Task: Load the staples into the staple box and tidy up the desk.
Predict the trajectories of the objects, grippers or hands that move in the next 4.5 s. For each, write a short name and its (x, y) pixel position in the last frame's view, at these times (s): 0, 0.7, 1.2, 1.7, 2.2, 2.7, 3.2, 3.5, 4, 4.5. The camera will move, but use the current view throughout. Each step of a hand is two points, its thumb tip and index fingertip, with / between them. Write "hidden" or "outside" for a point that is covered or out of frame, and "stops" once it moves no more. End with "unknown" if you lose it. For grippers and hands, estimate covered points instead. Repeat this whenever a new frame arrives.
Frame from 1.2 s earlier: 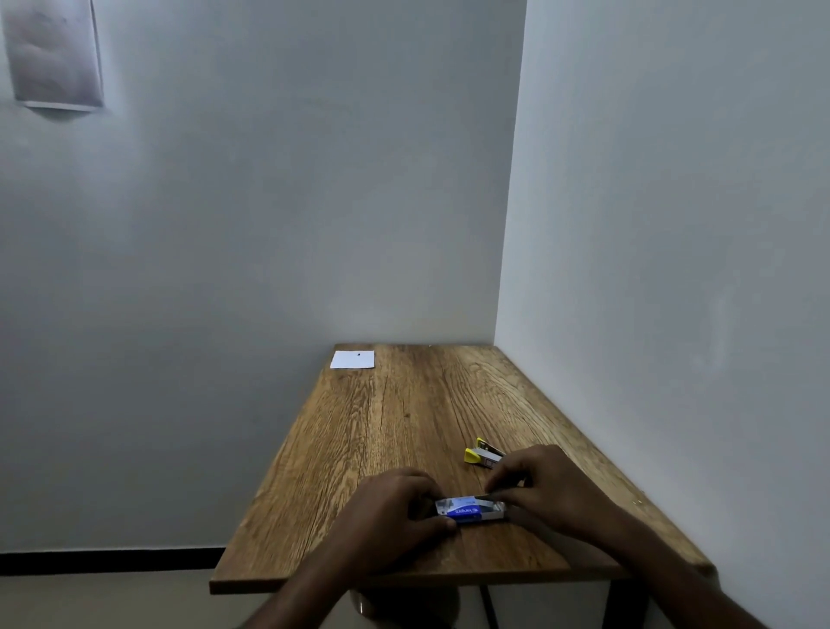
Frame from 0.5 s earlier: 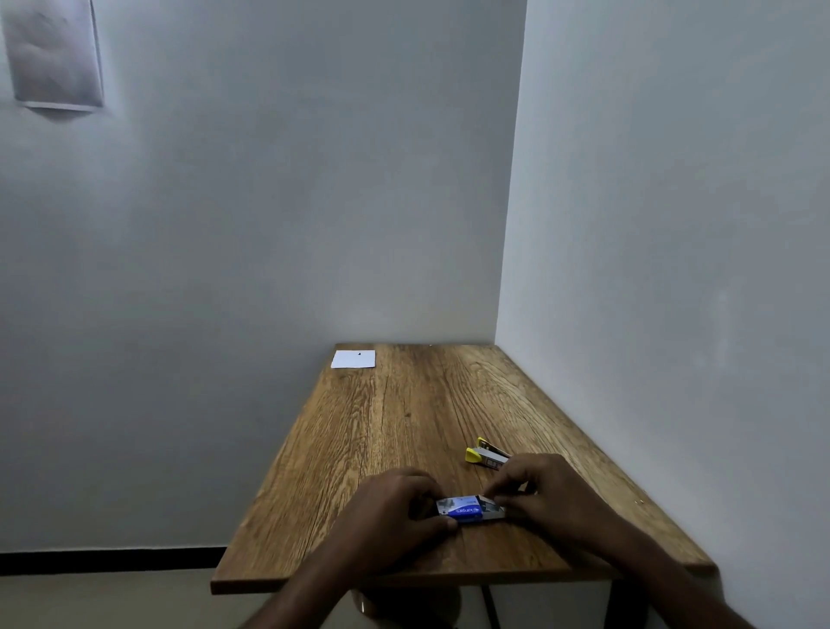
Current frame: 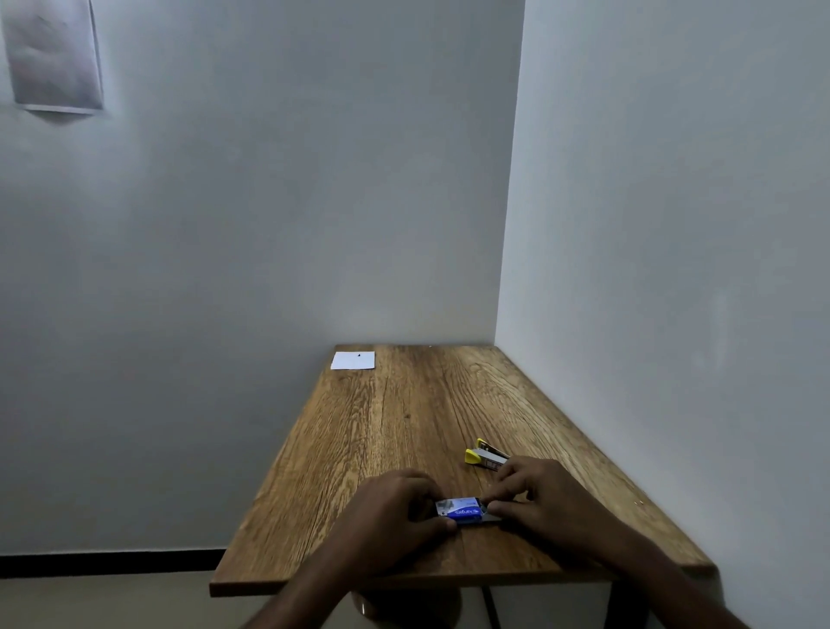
right hand: (488, 505)/(475, 493) (490, 512)/(486, 508) (488, 513)/(477, 495) (489, 515)/(486, 505) (503, 512)/(495, 499) (503, 511)/(496, 492) (508, 518)/(494, 487) (490, 514)/(481, 498) (477, 515)/(468, 483) (477, 515)/(465, 493)

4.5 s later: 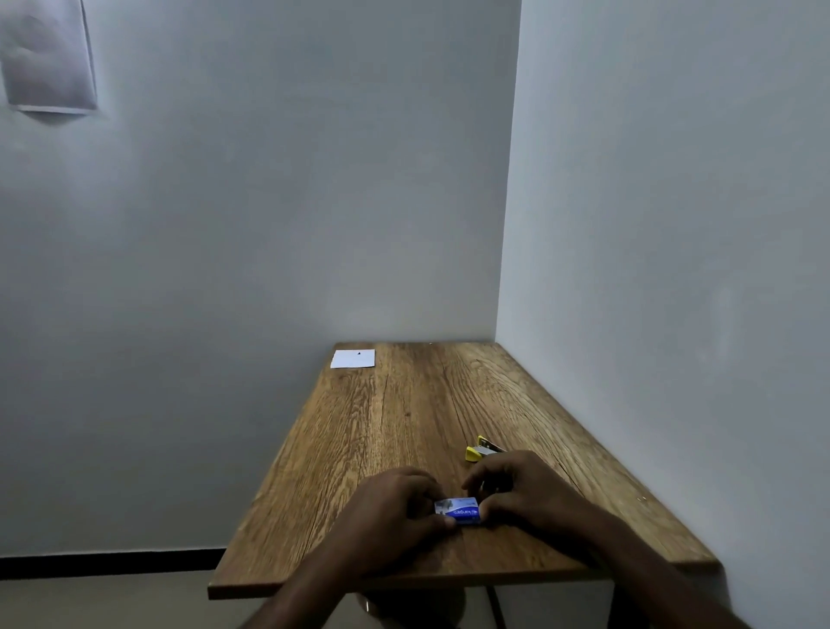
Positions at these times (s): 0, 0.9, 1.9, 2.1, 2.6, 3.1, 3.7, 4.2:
blue staple box: (458, 510) (462, 510) (457, 507) (462, 505) (473, 431) (466, 445) (463, 390) (461, 354)
yellow and silver stapler: (484, 450) (497, 457) (470, 456) (470, 456) (470, 456) (468, 455) (464, 394) (462, 358)
left hand: (454, 515)/(449, 488) (454, 500)/(448, 476) (459, 520)/(446, 489) (457, 517)/(449, 493) (465, 435)/(462, 410) (457, 451)/(462, 430) (457, 391)/(458, 382) (457, 357)/(455, 350)
right hand: (477, 513)/(465, 492) (514, 452)/(510, 436) (470, 504)/(456, 472) (477, 507)/(463, 486) (485, 439)/(480, 416) (483, 454)/(476, 435) (475, 393)/(468, 384) (470, 360)/(464, 351)

